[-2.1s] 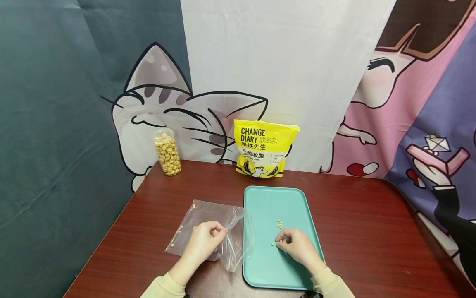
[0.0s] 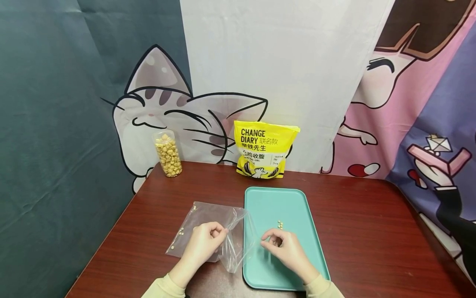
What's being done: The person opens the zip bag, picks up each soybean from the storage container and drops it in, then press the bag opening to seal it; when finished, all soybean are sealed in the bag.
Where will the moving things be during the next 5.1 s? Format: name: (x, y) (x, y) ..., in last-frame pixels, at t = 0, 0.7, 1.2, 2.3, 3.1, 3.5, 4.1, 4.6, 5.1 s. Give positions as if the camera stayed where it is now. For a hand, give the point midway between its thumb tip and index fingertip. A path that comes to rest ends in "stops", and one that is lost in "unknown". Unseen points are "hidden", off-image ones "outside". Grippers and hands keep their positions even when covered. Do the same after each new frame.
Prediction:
soybean: (272, 245) (272, 245) (273, 246) (258, 241) (239, 248) hidden hidden hidden hidden
right hand: (261, 244) (270, 249) (273, 250) (258, 245) (251, 247) (253, 246) (263, 242) (277, 239) (279, 244)

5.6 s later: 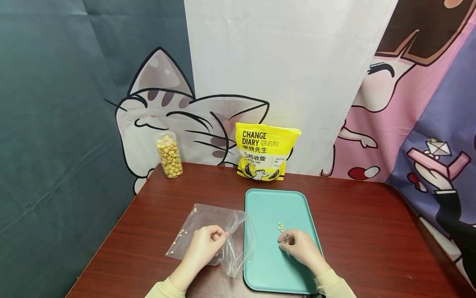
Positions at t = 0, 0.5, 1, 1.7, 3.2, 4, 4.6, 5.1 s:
soybean: (280, 242) (280, 243) (280, 243) (272, 239) (256, 243) hidden hidden hidden
right hand: (279, 246) (280, 247) (280, 247) (272, 242) (255, 247) (270, 239) (282, 240) (284, 243)

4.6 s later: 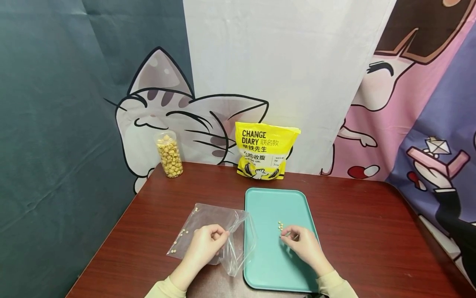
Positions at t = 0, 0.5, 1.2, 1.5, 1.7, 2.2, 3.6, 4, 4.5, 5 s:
soybean: hidden (283, 240) (283, 240) (283, 240) (283, 240) (281, 235) (255, 245) (252, 247) hidden hidden
right hand: (281, 239) (284, 242) (284, 243) (285, 243) (284, 243) (281, 239) (253, 249) (250, 251) (247, 252) (250, 247)

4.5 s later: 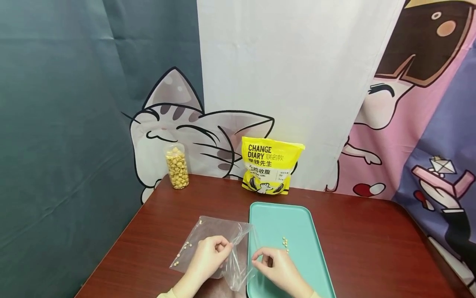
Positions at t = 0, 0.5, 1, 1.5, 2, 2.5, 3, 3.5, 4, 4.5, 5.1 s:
soybean: hidden hidden hidden hidden (286, 251) (286, 251) (286, 252) (273, 249) (256, 253) hidden hidden
right hand: (251, 264) (254, 259) (265, 250) (284, 245) (288, 253) (288, 255) (288, 256) (273, 252) (255, 256) (255, 258) (259, 250)

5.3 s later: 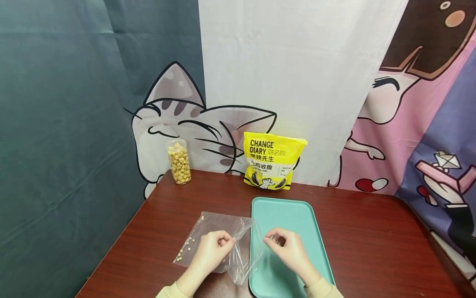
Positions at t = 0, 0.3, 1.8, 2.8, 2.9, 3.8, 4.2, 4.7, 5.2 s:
soybean: hidden hidden (288, 242) (288, 242) (288, 242) (278, 238) (265, 246) (256, 250) hidden
right hand: (264, 241) (272, 233) (290, 244) (290, 246) (290, 246) (277, 242) (264, 249) (261, 252) (269, 243)

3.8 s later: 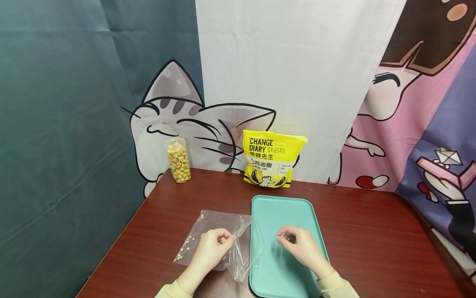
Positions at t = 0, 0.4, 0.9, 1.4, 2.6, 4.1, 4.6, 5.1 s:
soybean: (277, 236) (265, 244) (256, 249) hidden hidden hidden hidden hidden
soybean: hidden hidden hidden hidden (285, 242) (275, 239) (263, 242) (260, 245)
right hand: (277, 240) (264, 248) (261, 251) (269, 242) (286, 243) (275, 242) (262, 245) (260, 248)

